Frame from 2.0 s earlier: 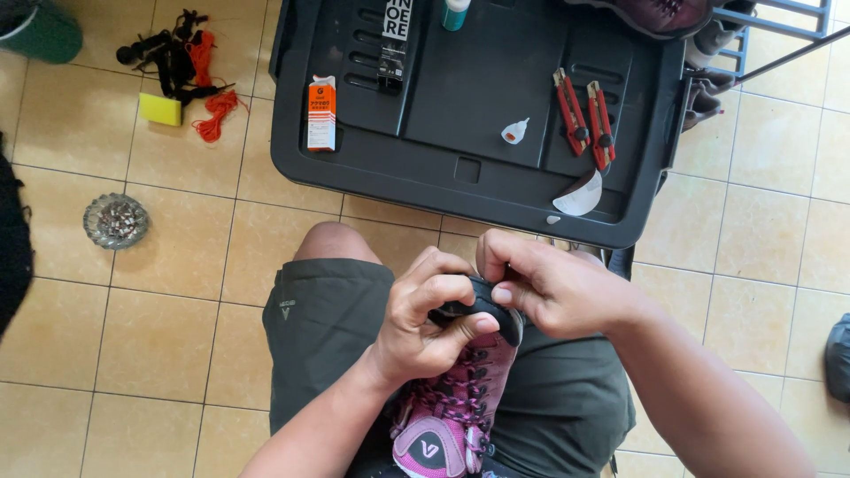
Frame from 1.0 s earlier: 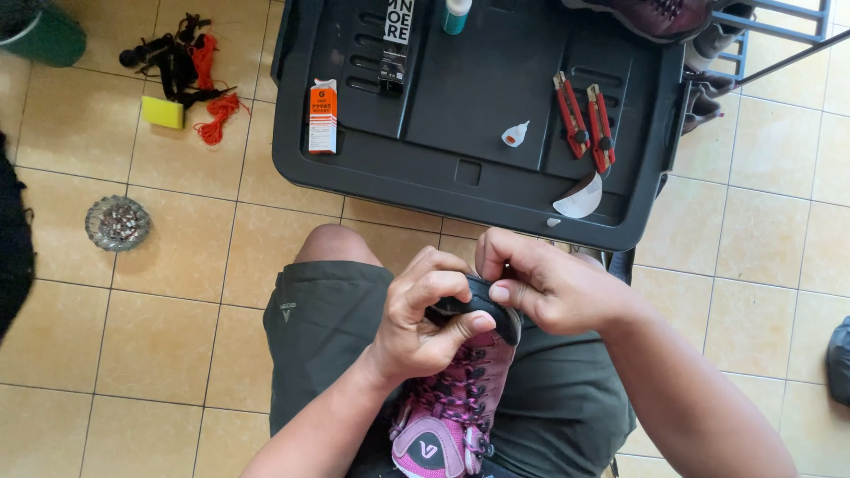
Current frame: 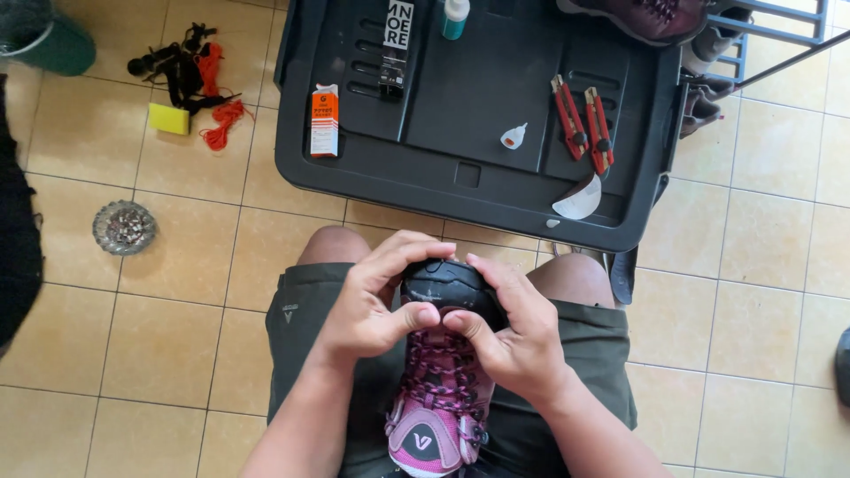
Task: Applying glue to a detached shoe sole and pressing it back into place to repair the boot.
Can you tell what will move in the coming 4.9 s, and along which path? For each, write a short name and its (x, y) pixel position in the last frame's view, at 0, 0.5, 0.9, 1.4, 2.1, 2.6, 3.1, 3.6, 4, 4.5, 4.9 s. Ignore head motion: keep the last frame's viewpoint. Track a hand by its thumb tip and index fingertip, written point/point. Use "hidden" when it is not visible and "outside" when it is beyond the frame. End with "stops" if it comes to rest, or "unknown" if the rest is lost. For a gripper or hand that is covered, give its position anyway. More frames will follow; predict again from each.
pink hiking boot with black toe cap: (442, 369) (443, 385) (450, 390) (452, 386) (469, 355) (465, 356) stops
left hand: (438, 314)/(450, 251) (452, 322)/(442, 275) (464, 321)/(452, 279) (469, 325)/(454, 263) (494, 299)/(483, 248) (489, 281)/(477, 255) (480, 282)/(472, 251) (480, 283)/(474, 258) stops
right hand: (450, 317)/(474, 261) (463, 331)/(465, 273) (471, 325)/(469, 277) (475, 317)/(471, 268) (503, 258)/(487, 239) (496, 259)/(483, 241) (488, 260)/(476, 241) (485, 263)/(474, 245) stops

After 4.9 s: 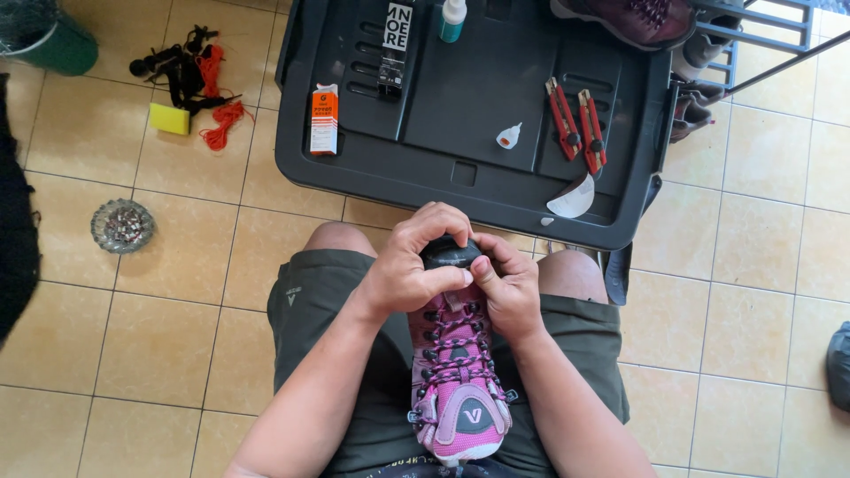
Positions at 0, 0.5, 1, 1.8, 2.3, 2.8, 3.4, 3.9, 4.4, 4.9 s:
pink hiking boot with black toe cap: (454, 347) (448, 361) (441, 347) stops
left hand: (470, 274)/(465, 250) (471, 290)/(461, 260) (463, 291)/(453, 261) (458, 290)/(448, 263) (459, 288)/(449, 263) (460, 288)/(456, 261) (461, 288)/(453, 262) (465, 281)/(452, 257) stops
right hand: (478, 254)/(466, 238) (476, 271)/(473, 249) (475, 287)/(479, 259) (470, 291)/(474, 261) (470, 292)/(474, 261) (472, 292)/(473, 261) (472, 290)/(469, 255) (469, 278)/(470, 250) (469, 274)/(468, 249) (470, 270)/(470, 246)

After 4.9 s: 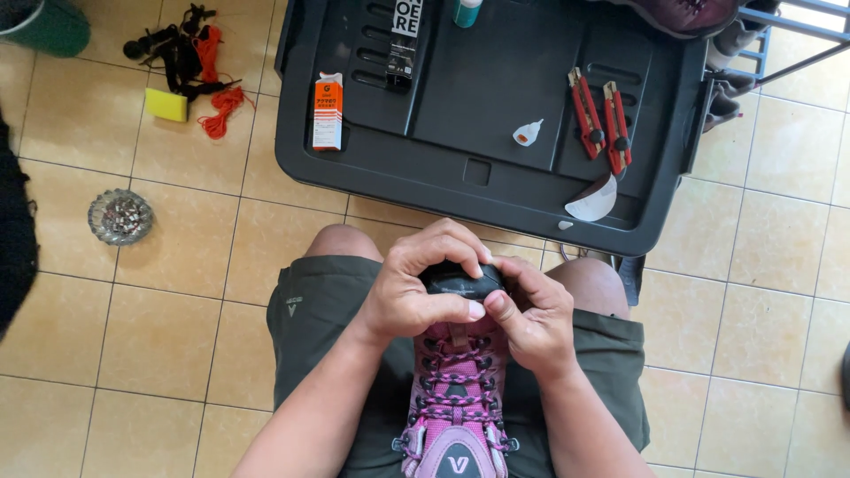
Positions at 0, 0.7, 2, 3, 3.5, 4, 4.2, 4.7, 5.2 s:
pink hiking boot with black toe cap: (458, 378) (458, 378) (462, 369) (472, 372) (471, 375) (466, 367) (465, 364) (447, 357) (459, 350)
left hand: (488, 311)/(475, 280) (487, 309)/(474, 278) (487, 304)/(467, 249) (495, 293)/(481, 262) (493, 293)/(477, 265) (489, 285)/(485, 233) (498, 292)/(492, 245) (471, 295)/(455, 236) (454, 245)/(455, 192)
right hand: (492, 293)/(491, 263) (490, 291)/(489, 262) (505, 277)/(501, 254) (501, 290)/(498, 251) (498, 290)/(493, 258) (496, 302)/(516, 233) (501, 289)/(509, 234) (496, 313)/(491, 243) (516, 322)/(475, 246)

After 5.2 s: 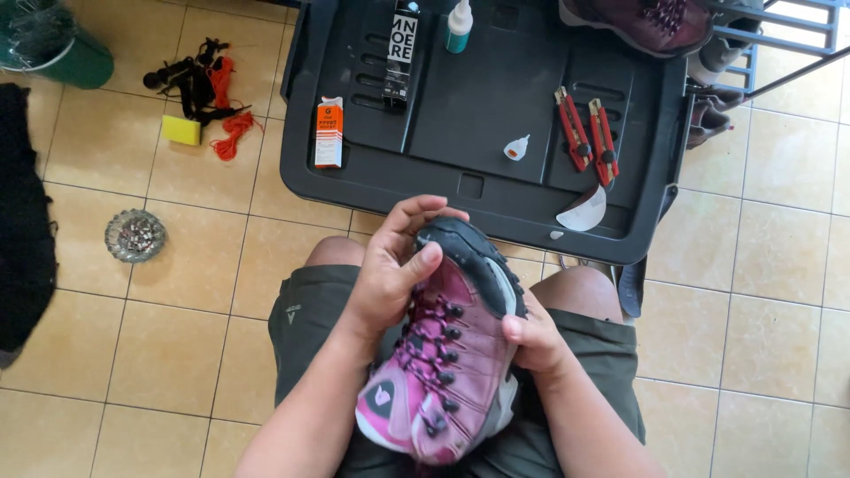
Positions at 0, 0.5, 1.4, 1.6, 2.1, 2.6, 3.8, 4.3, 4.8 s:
pink hiking boot with black toe cap: (445, 345) (441, 337) (439, 334) (442, 335) (471, 361) (473, 366) (478, 363) (479, 355) (538, 330)
left hand: (439, 247)/(441, 200) (485, 281)/(415, 196) (450, 243)/(442, 201) (458, 252)/(438, 201) (465, 255)/(452, 207) (463, 269)/(466, 222) (490, 283)/(455, 208) (490, 264)/(480, 225) (420, 216)/(464, 192)
right hand: (497, 317)/(460, 249) (470, 320)/(478, 240) (467, 317)/(478, 236) (487, 321)/(479, 238) (536, 292)/(487, 261) (537, 277)/(479, 270) (575, 260)/(493, 236) (508, 305)/(492, 250) (527, 264)/(498, 242)

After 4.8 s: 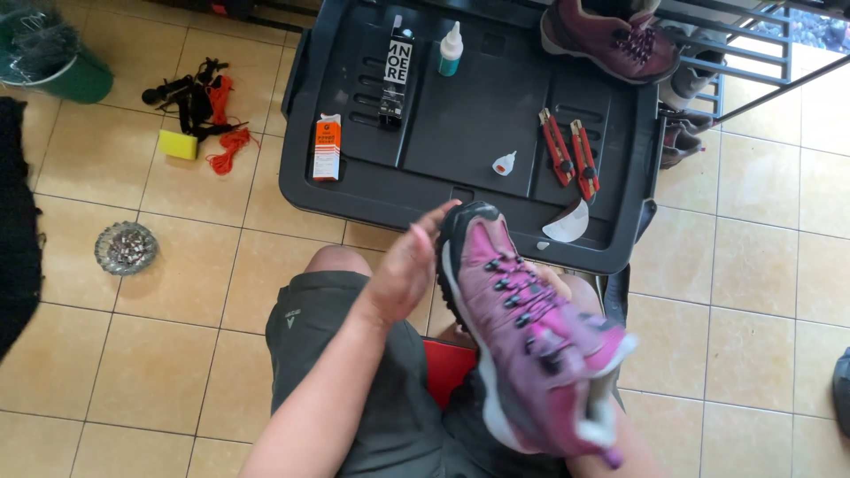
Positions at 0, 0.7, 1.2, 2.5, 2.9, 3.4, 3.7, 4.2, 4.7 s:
pink hiking boot with black toe cap: (527, 332) (525, 287) (461, 228) (462, 223) (424, 267) (472, 348) (479, 351) (470, 367) (466, 368)
left hand: (416, 224)/(457, 203) (491, 263)/(413, 186) (432, 215)/(343, 186) (414, 202)/(436, 191) (397, 225)/(425, 217) (477, 321)/(499, 265) (490, 328)/(506, 264) (494, 314)/(482, 243) (491, 317)/(474, 248)
right hand: (516, 270)/(489, 250) (576, 239)/(513, 226) (495, 263)/(501, 245) (456, 314)/(476, 257) (520, 315)/(528, 239) (559, 299)/(523, 264) (555, 280)/(525, 261) (523, 293)/(507, 283) (521, 295)/(503, 287)

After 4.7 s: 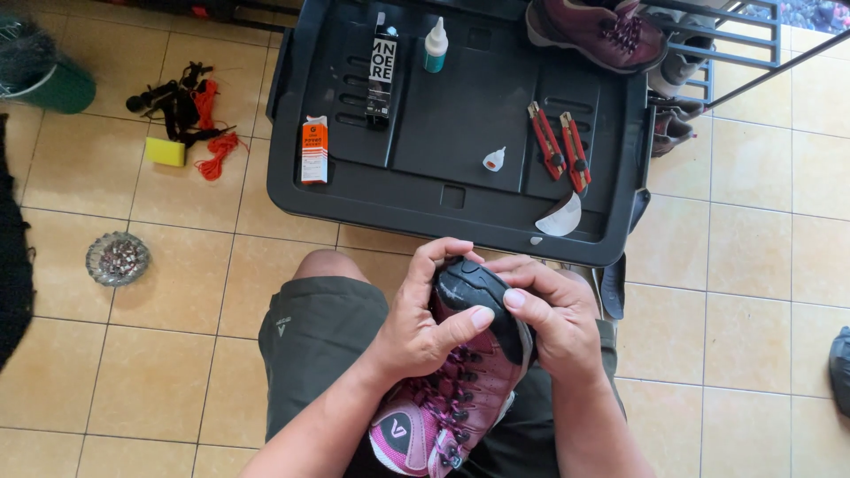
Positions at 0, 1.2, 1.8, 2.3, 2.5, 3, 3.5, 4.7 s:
pink hiking boot with black toe cap: (458, 369) (467, 382) (469, 381) (507, 371) (509, 368) (508, 376) (521, 385) (518, 381)
left hand: (482, 317)/(463, 247) (484, 303)/(485, 266) (487, 314)/(462, 231) (498, 299)/(481, 239) (504, 292)/(487, 236) (508, 298)/(500, 259) (533, 322)/(503, 256) (528, 310)/(519, 259)
right hand: (511, 294)/(493, 285) (489, 314)/(502, 264) (492, 320)/(505, 257) (519, 302)/(543, 247) (522, 291)/(537, 251) (519, 294)/(527, 262) (557, 277)/(543, 242) (548, 272)/(537, 262)

